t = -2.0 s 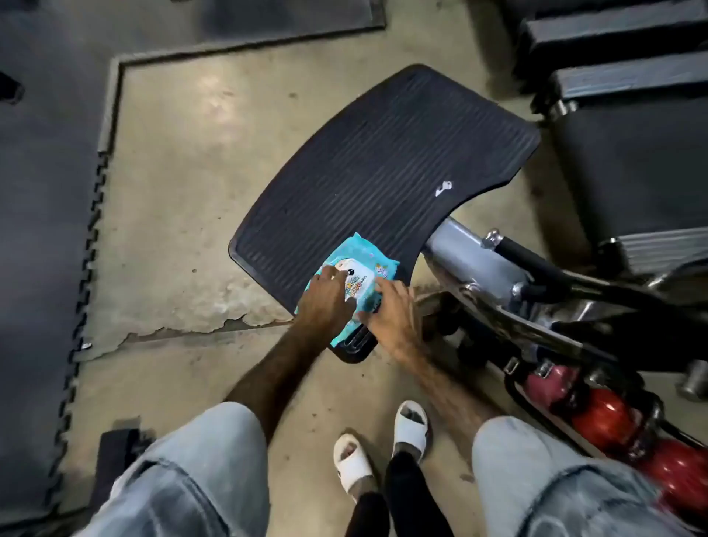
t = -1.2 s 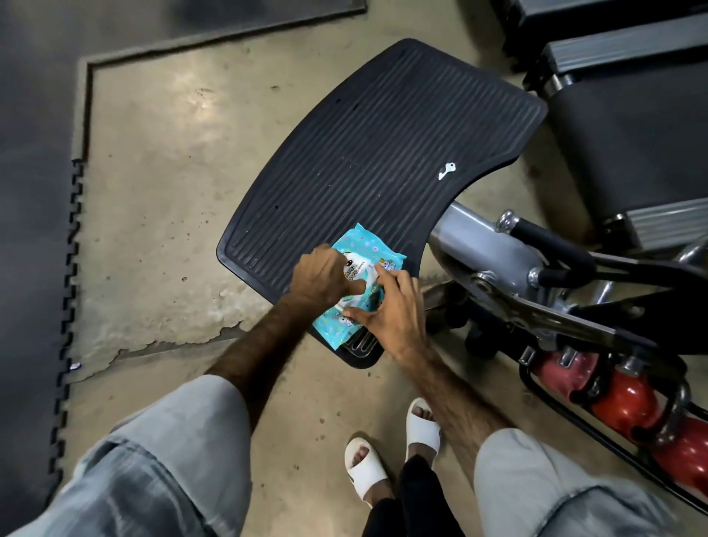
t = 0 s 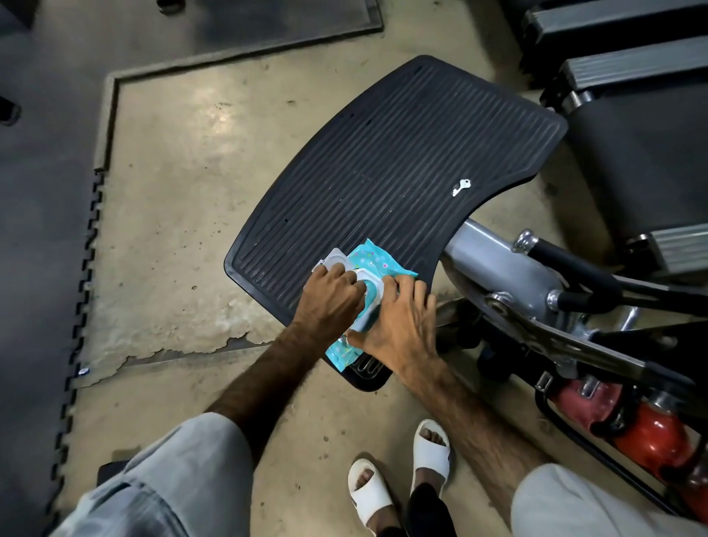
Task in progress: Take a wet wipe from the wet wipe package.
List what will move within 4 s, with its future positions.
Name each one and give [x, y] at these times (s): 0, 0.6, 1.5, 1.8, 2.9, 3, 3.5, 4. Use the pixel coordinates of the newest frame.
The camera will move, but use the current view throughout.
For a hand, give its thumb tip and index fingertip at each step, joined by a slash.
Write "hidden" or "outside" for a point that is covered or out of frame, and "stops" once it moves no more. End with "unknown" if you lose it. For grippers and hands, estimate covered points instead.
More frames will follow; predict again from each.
left hand: [352, 305]/[344, 308] [353, 285]/[349, 287] [356, 286]/[348, 294] [360, 290]/[356, 288] [358, 290]/[350, 298] [359, 290]/[351, 296] [362, 289]/[353, 297] [368, 281]/[362, 286]

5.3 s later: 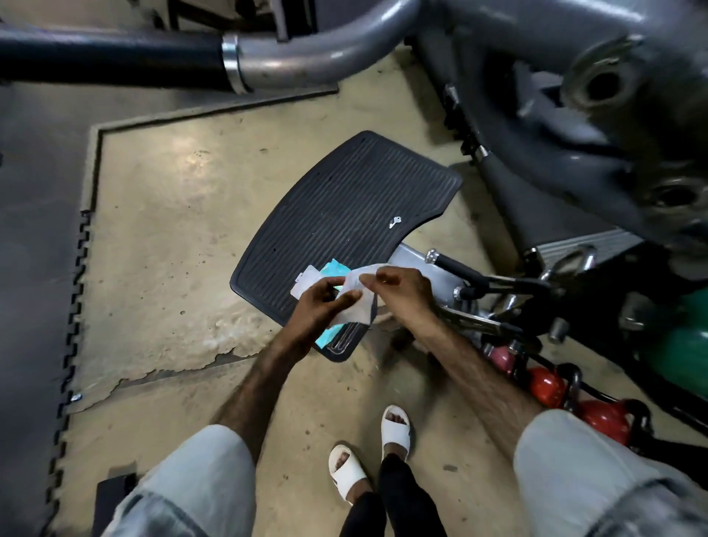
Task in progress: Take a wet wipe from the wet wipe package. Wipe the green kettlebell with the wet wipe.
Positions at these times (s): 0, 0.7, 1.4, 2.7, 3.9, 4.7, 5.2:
white wet wipe: [356, 295] outside outside outside outside outside outside
left hand: [357, 288]/[355, 288] outside outside outside outside outside outside
right hand: [363, 276]/[366, 278] outside outside outside outside outside unknown

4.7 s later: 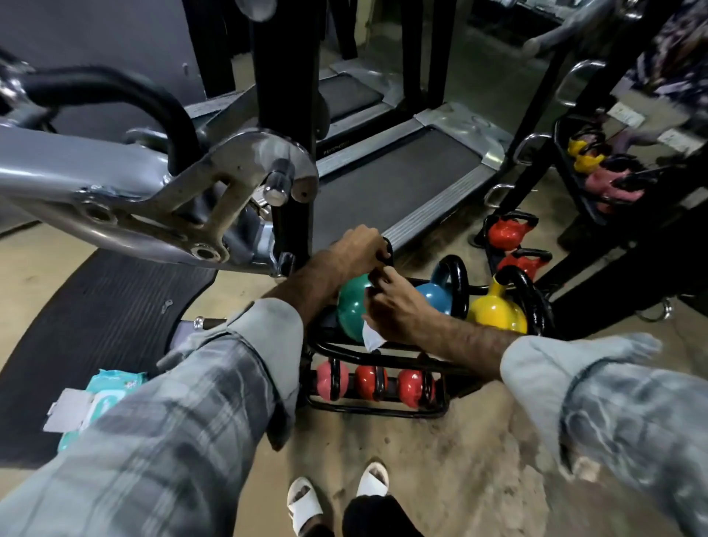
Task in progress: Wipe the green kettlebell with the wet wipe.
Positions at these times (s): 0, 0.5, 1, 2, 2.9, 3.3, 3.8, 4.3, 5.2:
white wet wipe: [372, 334] [367, 328] [363, 321] [398, 301] [393, 293] [394, 272] [381, 251] [373, 260] [377, 272]
left hand: [388, 264]/[387, 258] [396, 279]/[387, 261] [395, 276]/[389, 257] [386, 275]/[386, 254] [387, 274]/[387, 253] [387, 272]/[387, 254] [390, 294]/[377, 277] [389, 293]/[376, 291] [382, 317]/[396, 293]

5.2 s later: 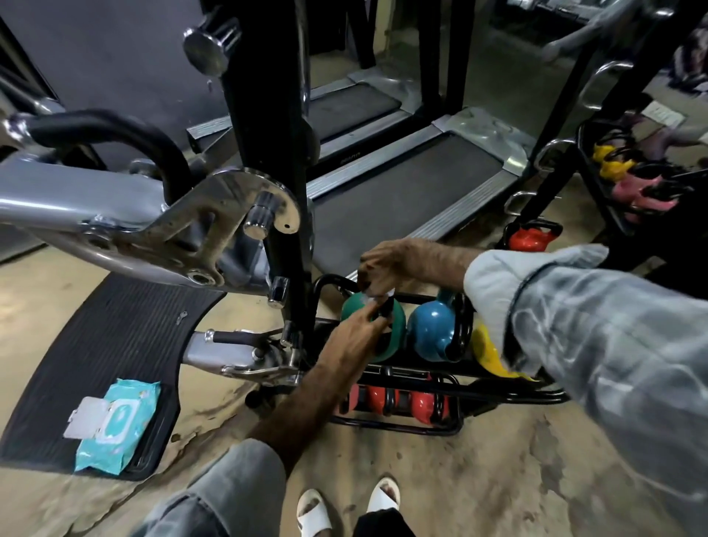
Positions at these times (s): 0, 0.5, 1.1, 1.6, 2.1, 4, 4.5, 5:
white wet wipe: [374, 295] [383, 277] [381, 258] [398, 268] [397, 272] hidden [368, 262] [398, 269]
left hand: [380, 340]/[394, 315] [381, 336]/[395, 309] [377, 310]/[387, 309] [386, 290]/[393, 288] [380, 314]/[392, 279] unknown
right hand: [376, 265]/[367, 280] [380, 256]/[367, 268] [386, 257]/[388, 261] [386, 276]/[388, 269] [385, 271]/[387, 272] unknown

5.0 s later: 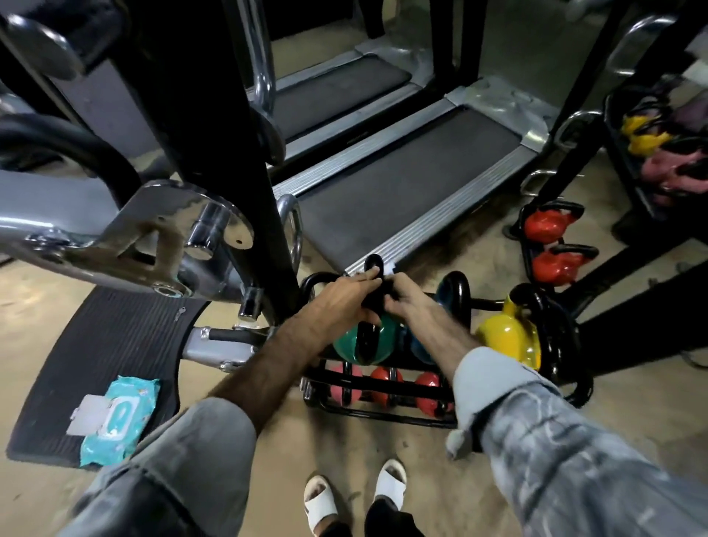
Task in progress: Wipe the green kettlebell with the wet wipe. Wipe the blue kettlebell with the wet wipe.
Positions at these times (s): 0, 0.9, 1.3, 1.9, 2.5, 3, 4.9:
white wet wipe: [388, 271] [428, 298] [469, 344] [466, 342] [458, 365] [461, 360] hidden
left hand: [378, 318]/[381, 275] [375, 322]/[373, 278] [441, 319]/[461, 309] [463, 330]/[469, 302] [464, 329]/[470, 303] [464, 332]/[471, 295] [462, 306]/[472, 293]
right hand: [378, 287]/[370, 276] [430, 305]/[428, 295] [486, 357]/[477, 339] [467, 349]/[478, 336] [461, 367]/[465, 362] [460, 367]/[468, 355] unknown

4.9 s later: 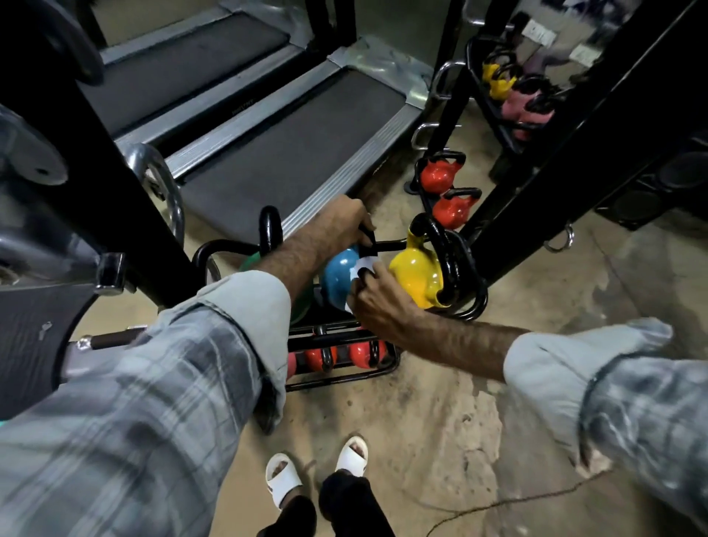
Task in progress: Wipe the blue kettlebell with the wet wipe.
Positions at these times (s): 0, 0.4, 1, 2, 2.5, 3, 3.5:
white wet wipe: hidden hidden [353, 274] [375, 265] [374, 238] [371, 230] [371, 215]
left hand: [365, 240]/[373, 226] [362, 227]/[364, 224] [367, 227]/[374, 222] [353, 224]/[359, 218] [367, 233]/[372, 222] [361, 278]/[361, 258] [377, 277]/[372, 256]

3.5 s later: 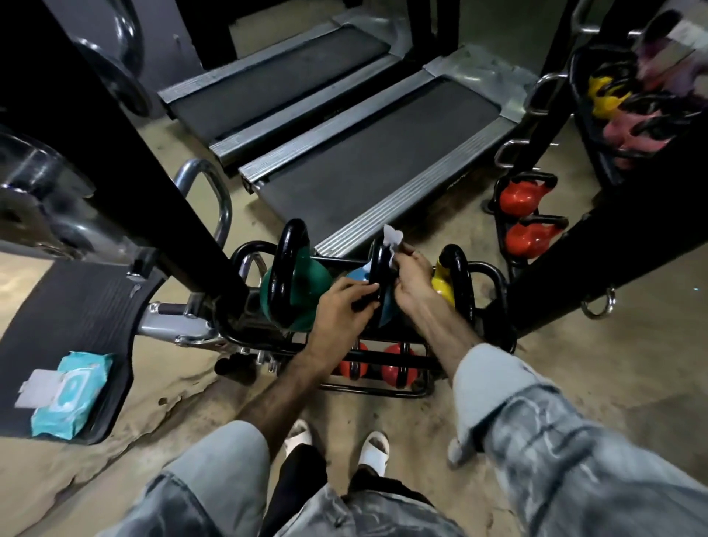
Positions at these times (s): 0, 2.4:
white wet wipe: [393, 239] [383, 228]
left hand: [377, 305]/[376, 283] [374, 293]/[383, 269]

